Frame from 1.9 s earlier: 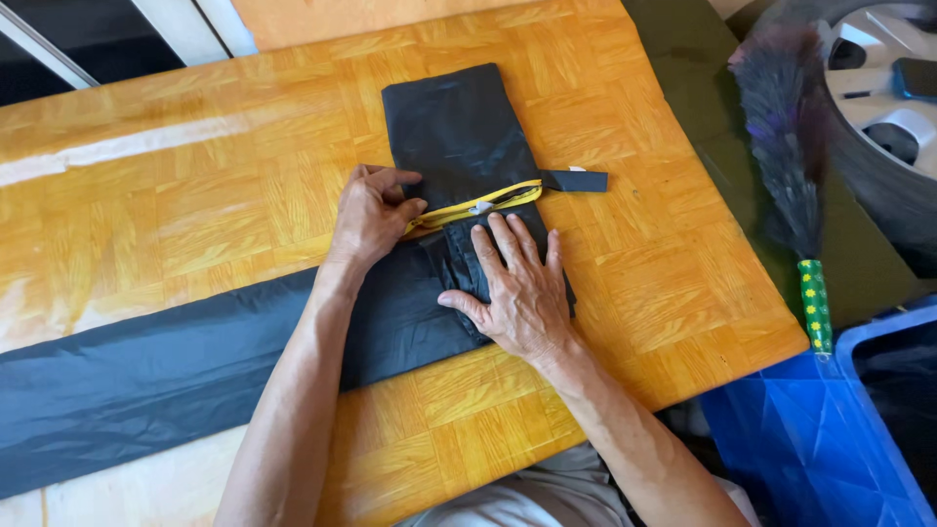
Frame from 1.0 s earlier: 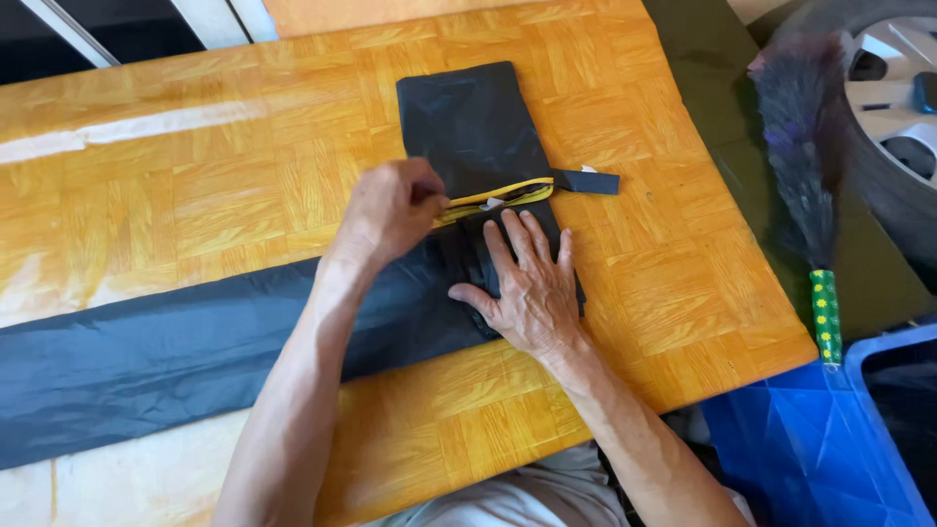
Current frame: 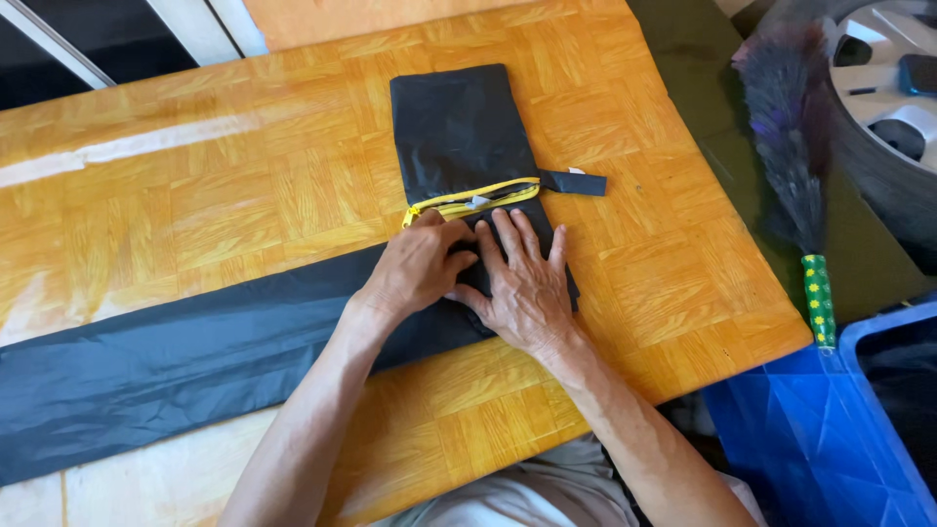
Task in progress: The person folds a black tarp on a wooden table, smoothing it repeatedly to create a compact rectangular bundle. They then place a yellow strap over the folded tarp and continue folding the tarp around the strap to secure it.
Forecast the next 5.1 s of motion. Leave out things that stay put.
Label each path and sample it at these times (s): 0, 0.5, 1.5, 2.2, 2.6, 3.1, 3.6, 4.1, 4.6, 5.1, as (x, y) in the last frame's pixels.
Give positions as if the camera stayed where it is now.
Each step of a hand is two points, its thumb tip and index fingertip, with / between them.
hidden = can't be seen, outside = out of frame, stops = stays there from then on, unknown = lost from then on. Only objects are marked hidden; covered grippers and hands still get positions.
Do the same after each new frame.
black tarp: (271, 337) (270, 339) (210, 355) (170, 368) (140, 378) (223, 355) (274, 333) stops
left hand: (470, 254)/(470, 242) (468, 261)/(468, 247) (428, 242)/(438, 235) (375, 271)/(363, 253) (351, 256)/(315, 230) (392, 294)/(382, 247) (426, 289)/(414, 233) (423, 290)/(416, 240) (440, 287)/(435, 246) (436, 288)/(432, 246)
right hand: (448, 292)/(480, 230) (535, 254)/(575, 219) (439, 322)/(440, 264) (405, 354)/(389, 284) (356, 316)/(358, 258) (434, 294)/(446, 238) (456, 290)/(468, 234) (448, 296)/(459, 239) (492, 254)/(503, 216) (516, 208)/(515, 201)

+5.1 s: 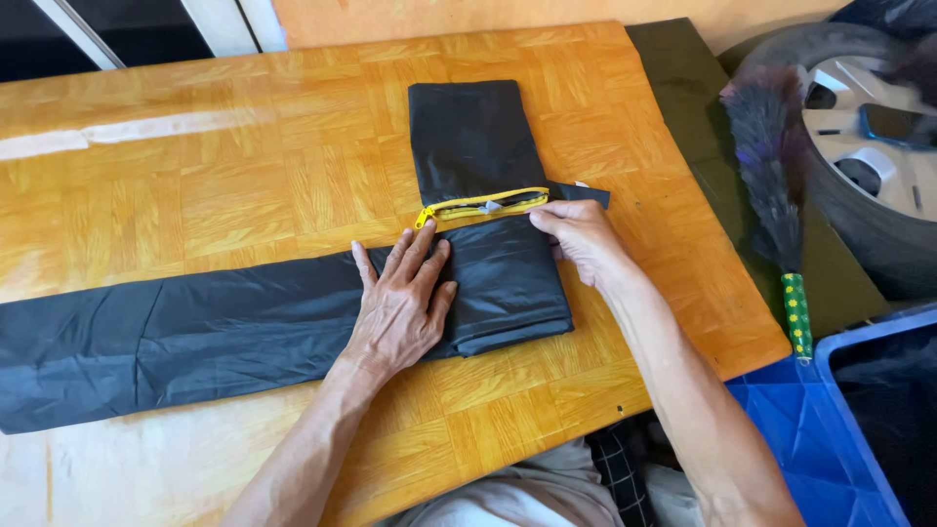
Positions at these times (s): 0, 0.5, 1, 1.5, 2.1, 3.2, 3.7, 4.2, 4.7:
black tarp: (286, 322) (282, 321) (280, 323) (309, 310) stops
left hand: (452, 286)/(449, 246) (454, 289)/(448, 246) (453, 288)/(447, 242) (467, 273)/(462, 235) (465, 270)/(459, 238) (456, 279)/(474, 237) (456, 283)/(480, 245) (456, 280)/(469, 237) (463, 294)/(457, 246)
right hand: (526, 215)/(524, 210) (535, 217)/(532, 223) (518, 234)/(537, 205) (467, 286)/(479, 244) (519, 243)/(530, 211) (538, 217)/(541, 202) (542, 207)/(538, 194) (475, 266)/(488, 217) (466, 274)/(487, 217)

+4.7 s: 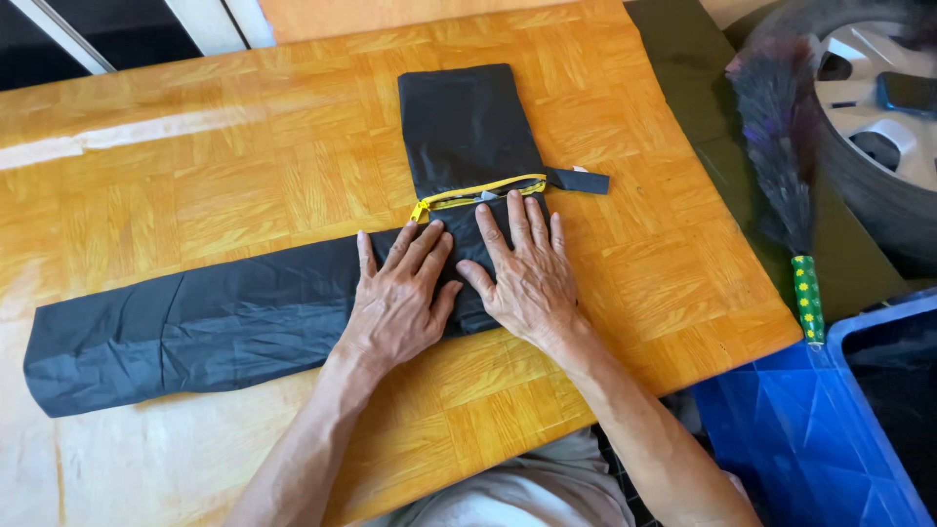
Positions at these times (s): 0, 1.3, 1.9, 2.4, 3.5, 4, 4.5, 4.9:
left hand: (458, 285)/(451, 236) (457, 286)/(450, 230) (457, 288)/(449, 229) (453, 284)/(447, 228) (444, 299)/(418, 247) (342, 305)/(295, 258) (448, 294)/(439, 249) (453, 300)/(445, 247)
right hand: (461, 265)/(481, 206) (462, 274)/(482, 208) (466, 275)/(475, 211) (463, 274)/(477, 209) (449, 278)/(460, 215) (449, 277)/(461, 215) (448, 279)/(461, 214) (483, 257)/(526, 178)

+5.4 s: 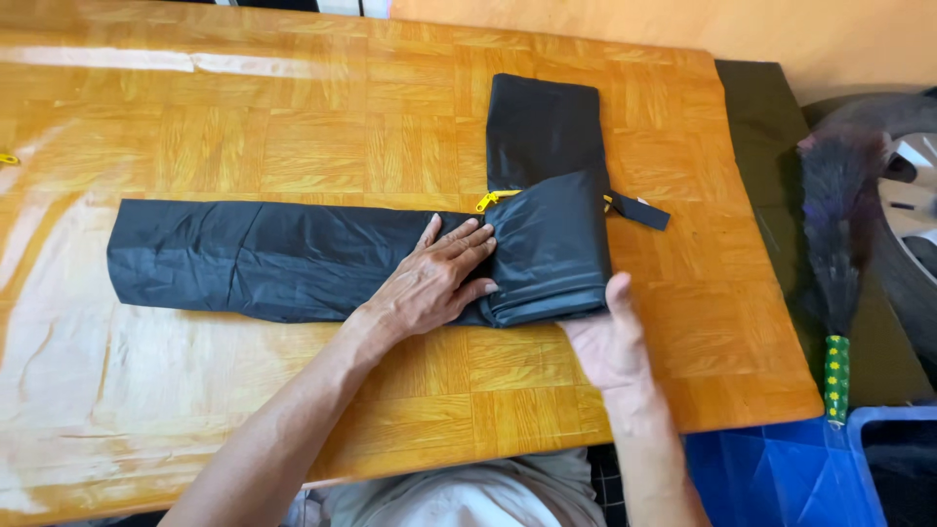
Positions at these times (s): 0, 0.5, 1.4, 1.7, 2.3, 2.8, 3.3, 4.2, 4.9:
black tarp: (366, 263) (334, 263) (311, 268) (373, 284) (395, 279) (423, 274) (436, 268) (444, 269) (546, 257)
left hand: (497, 286)/(500, 239) (472, 283)/(481, 253) (362, 247)/(357, 205) (431, 272)/(427, 231) (447, 255)/(435, 224) (471, 244)/(468, 227) (497, 273)/(499, 226) (407, 316)/(352, 315) (509, 312)/(499, 235)
right hand: (605, 271)/(570, 245) (471, 295)/(520, 231) (401, 256)/(417, 195) (443, 261)/(458, 205) (454, 263)/(471, 206) (476, 257)/(502, 216) (494, 258)/(496, 206) (486, 254)/(499, 207) (491, 269)/(502, 232)

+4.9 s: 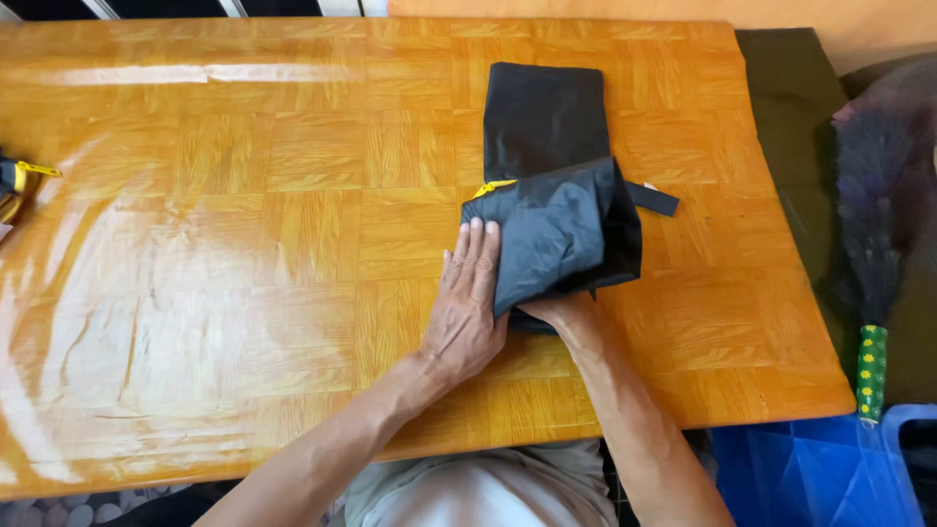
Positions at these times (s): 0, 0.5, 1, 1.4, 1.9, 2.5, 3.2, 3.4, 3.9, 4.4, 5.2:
black tarp: (542, 249) (530, 240) (478, 243) (469, 247) (502, 260) (556, 282) (581, 286) (582, 285) (584, 283) (582, 285) (577, 286)
left hand: (503, 305)/(488, 228) (473, 300)/(469, 230) (457, 292)/(457, 277) (452, 272)/(452, 257) (434, 272)/(430, 271) (444, 291)/(449, 207) (473, 343)/(528, 247) (563, 262)/(530, 268) (589, 293)/(608, 248) (593, 315)/(602, 254) (587, 321)/(612, 299)
right hand: (489, 262)/(501, 225) (491, 287)/(513, 243) (469, 250)/(488, 202) (520, 230)/(532, 185) (691, 234)/(628, 196) (645, 263)/(655, 222) (615, 273)/(620, 222) (608, 284)/(620, 224) (668, 271)/(690, 211) (606, 266)/(627, 214) (627, 253)/(630, 212)

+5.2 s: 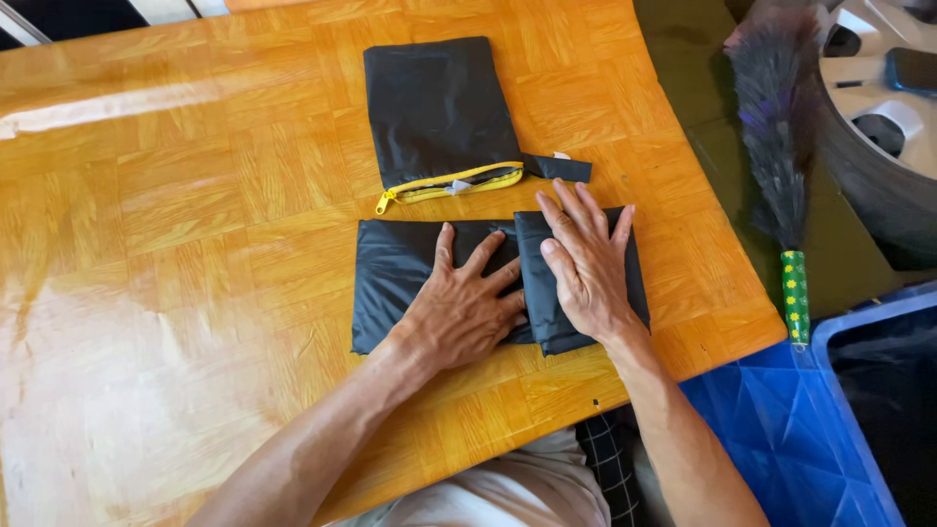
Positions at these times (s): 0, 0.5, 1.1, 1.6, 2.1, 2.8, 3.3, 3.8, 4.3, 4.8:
black tarp: (501, 283) (502, 287) (432, 295) (414, 299) (415, 301) (411, 293) (382, 294) (348, 305) (340, 313) (391, 279)
left hand: (519, 317)/(540, 286) (517, 341)/(525, 225) (472, 324)/(449, 245) (455, 326)/(428, 248) (451, 327)/(430, 246) (426, 308)/(415, 240) (421, 292)/(398, 237) (301, 295)/(218, 257) (313, 293)/(273, 273) (377, 323)/(299, 250)
right hand: (544, 239)/(538, 194) (534, 245)/(530, 196) (458, 254)/(451, 201) (438, 257)/(429, 210) (437, 275)/(471, 206) (463, 313)/(489, 255) (438, 307)/(481, 239) (410, 347)/(385, 269) (382, 393)/(312, 308) (416, 296)/(430, 213)

